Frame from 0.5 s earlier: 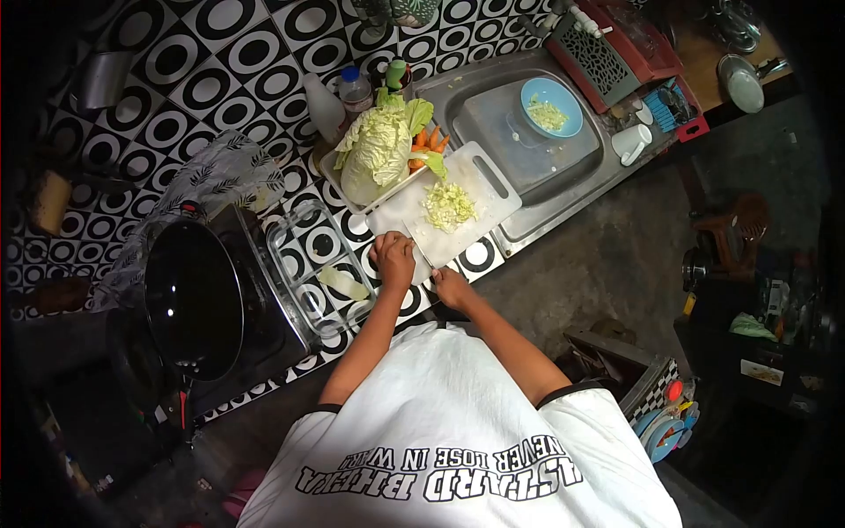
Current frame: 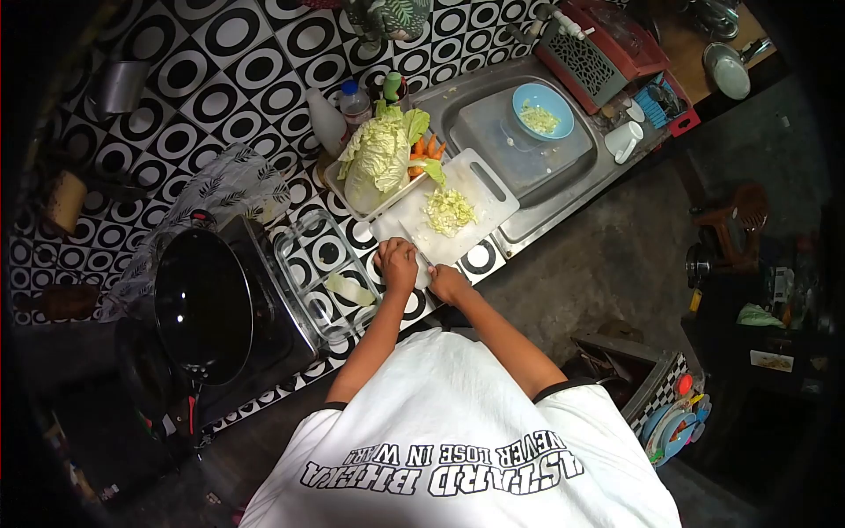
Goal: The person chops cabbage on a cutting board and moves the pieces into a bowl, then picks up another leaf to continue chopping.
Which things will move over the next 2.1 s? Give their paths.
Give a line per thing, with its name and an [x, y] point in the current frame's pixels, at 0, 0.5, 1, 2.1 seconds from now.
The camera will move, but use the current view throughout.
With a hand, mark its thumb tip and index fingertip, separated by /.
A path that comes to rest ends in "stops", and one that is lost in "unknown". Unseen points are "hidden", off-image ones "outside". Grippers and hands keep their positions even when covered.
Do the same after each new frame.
kitchen knife: [422, 256] [441, 252] [422, 266] [419, 254]
left hand: [414, 252]/[413, 249] [416, 252]/[412, 246] [398, 264]/[391, 250] [344, 284]/[338, 283]
right hand: [430, 266]/[435, 277] [454, 266]/[461, 277] [444, 276]/[446, 279] [436, 270]/[438, 276]

